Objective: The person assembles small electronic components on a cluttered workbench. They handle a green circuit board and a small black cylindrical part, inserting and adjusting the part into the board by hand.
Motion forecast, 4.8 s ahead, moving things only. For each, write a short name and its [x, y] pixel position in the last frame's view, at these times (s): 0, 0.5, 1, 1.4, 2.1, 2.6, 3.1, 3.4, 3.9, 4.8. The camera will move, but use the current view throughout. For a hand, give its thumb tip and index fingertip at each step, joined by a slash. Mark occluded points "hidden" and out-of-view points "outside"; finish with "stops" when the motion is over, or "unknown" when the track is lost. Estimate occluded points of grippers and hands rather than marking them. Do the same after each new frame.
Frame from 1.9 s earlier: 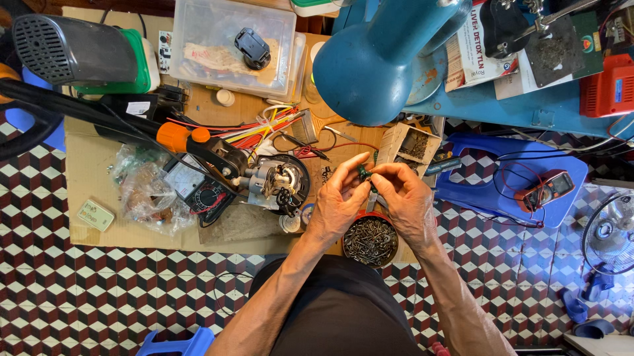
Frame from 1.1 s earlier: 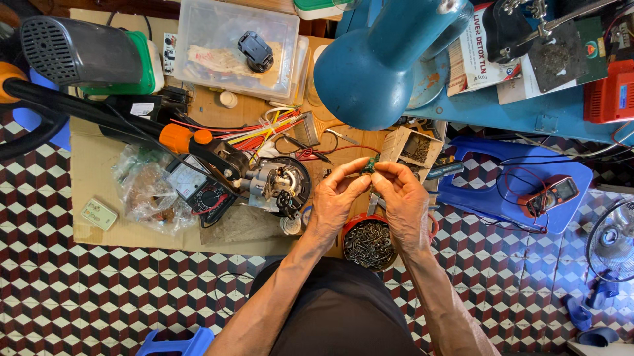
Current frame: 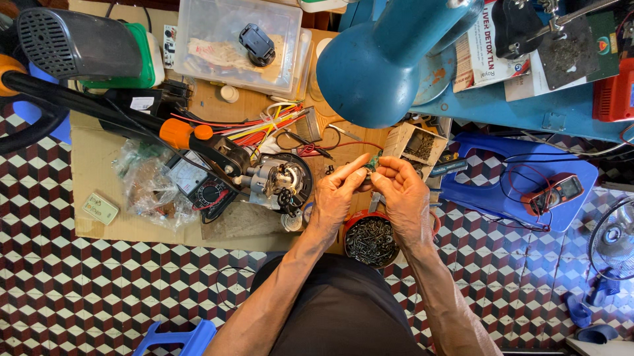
small green circuit board: [371, 164] [371, 166] [372, 167] [375, 169] [373, 187] [357, 216] [274, 243] [248, 253] [240, 245] [306, 230]
left hand: [362, 171]/[367, 156] [363, 174]/[367, 158] [363, 175]/[367, 160] [367, 178]/[371, 161] [363, 199]/[366, 182] [346, 227]/[351, 214] [264, 264]/[275, 246] [239, 273]/[249, 255] [234, 264]/[243, 244] [297, 244]/[304, 227]
right hand: [377, 175]/[380, 159] [377, 177]/[379, 163] [374, 177]/[377, 162] [376, 179]/[377, 164] [378, 196]/[381, 181] [361, 225]/[364, 207] [285, 247]/[285, 231] [257, 255]/[256, 239] [249, 254]/[247, 236] [312, 241]/[310, 224]

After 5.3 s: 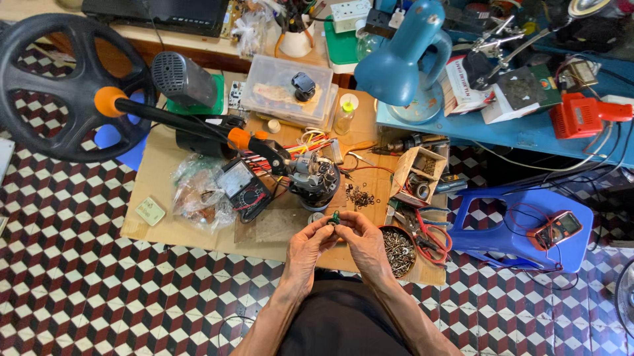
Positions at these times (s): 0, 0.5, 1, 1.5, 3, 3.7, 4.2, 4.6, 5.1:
small green circuit board: [335, 219] [316, 220] [297, 207] [284, 171] [297, 169] stops
small black cylindrical part: [328, 171] [328, 171] [328, 171] [312, 164] [308, 179] [305, 179] stops
left hand: [327, 227]/[334, 219] [310, 231]/[315, 222] [292, 216]/[295, 206] [281, 182]/[280, 170] [294, 176]/[293, 168] [295, 178]/[293, 169] stops
right hand: [338, 226]/[338, 216] [322, 228]/[320, 217] [346, 175]/[343, 170] [321, 161]/[321, 157] [316, 186]/[315, 176] [313, 187]/[313, 177] [307, 187]/[308, 179] stops

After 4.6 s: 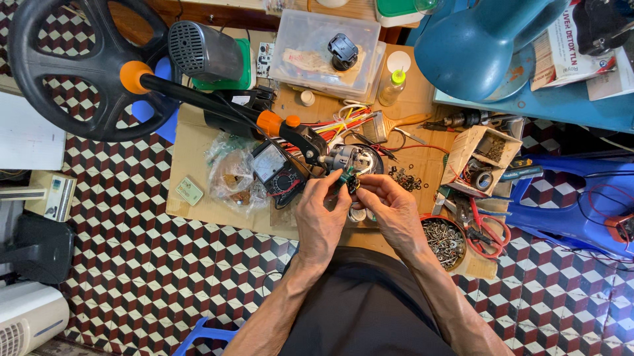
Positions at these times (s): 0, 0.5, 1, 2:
small black cylindrical part: [353, 184] [355, 184] [367, 181] [367, 177]
right hand: [362, 191]/[358, 180] [363, 192]/[361, 181] [384, 172]/[381, 159] [400, 155]/[390, 150]

